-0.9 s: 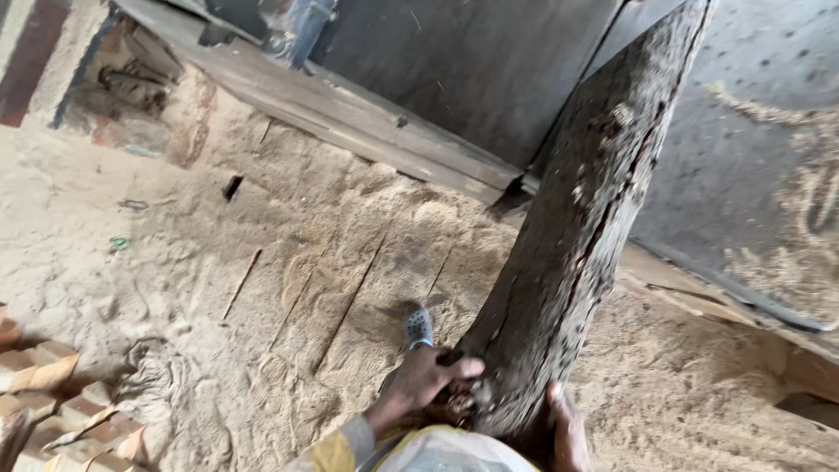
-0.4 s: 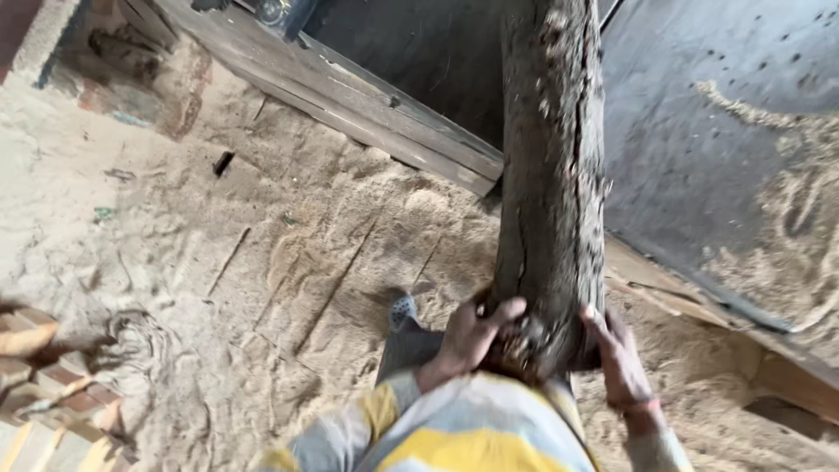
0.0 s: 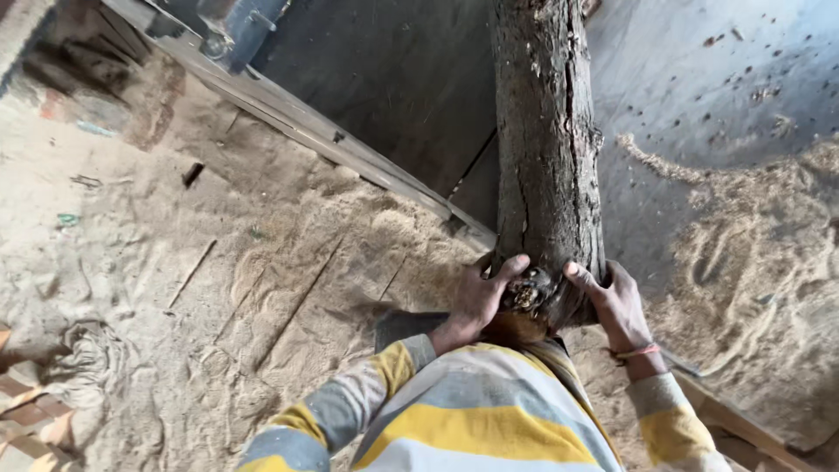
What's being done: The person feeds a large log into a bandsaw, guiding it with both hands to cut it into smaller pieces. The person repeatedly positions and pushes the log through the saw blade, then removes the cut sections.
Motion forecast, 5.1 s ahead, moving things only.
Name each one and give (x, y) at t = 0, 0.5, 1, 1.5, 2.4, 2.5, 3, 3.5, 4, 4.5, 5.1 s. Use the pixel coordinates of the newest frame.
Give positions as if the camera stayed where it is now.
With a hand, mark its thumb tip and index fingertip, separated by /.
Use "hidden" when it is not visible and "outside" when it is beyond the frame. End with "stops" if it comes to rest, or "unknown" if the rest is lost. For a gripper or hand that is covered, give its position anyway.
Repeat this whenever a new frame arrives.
straight log with cracked gray bark: (547, 157) (583, 97) (597, 57) (616, 56) (643, 35) (639, 47) (616, 152) (767, 126) stops
left hand: (521, 265)/(518, 266) (550, 218)/(542, 232) (566, 174)/(534, 211) (598, 228)/(543, 149) (603, 194)/(556, 127) (593, 215)/(547, 145) (514, 308)/(493, 240) (677, 312)/(679, 267) (794, 452)/(753, 401) (736, 419)/(689, 384) (710, 362)/(715, 371)
right hand: (573, 269)/(584, 271) (596, 230)/(609, 241) (615, 181)/(628, 196) (598, 134)/(669, 105) (604, 99)/(684, 76) (593, 116)/(674, 89) (546, 278)/(606, 269) (632, 426)/(647, 427) outside outside/(791, 459) outside/(824, 424)

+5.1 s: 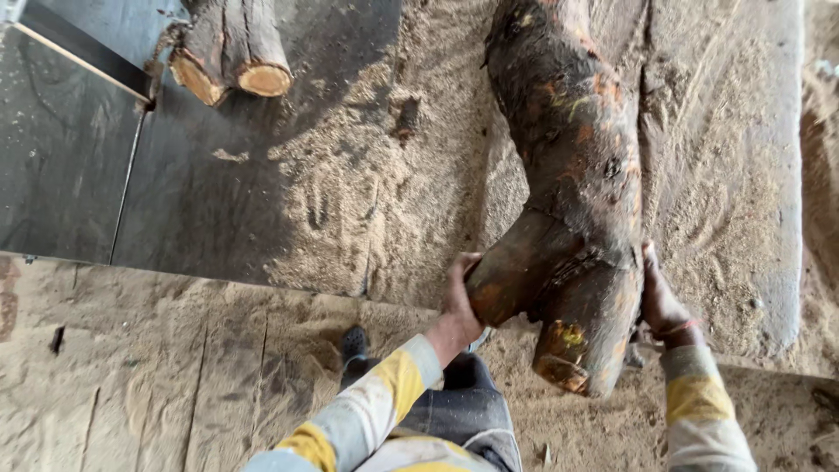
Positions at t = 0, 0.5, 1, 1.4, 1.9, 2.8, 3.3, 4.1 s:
forked log with orange marks: (577, 164) (402, 256) (250, 345) (120, 412) (20, 470) outside outside (17, 290)
left hand: (473, 251)/(498, 255) (301, 300)/(328, 306) (156, 401)/(180, 389) (67, 467)/(101, 461) outside outside outside outside/(10, 364)
right hand: (651, 250)/(645, 246) (488, 343)/(469, 319) (356, 423)/(364, 394) (266, 463)/(292, 432) outside (203, 461)/(222, 447) (202, 441)/(238, 413) (226, 364)/(245, 360)

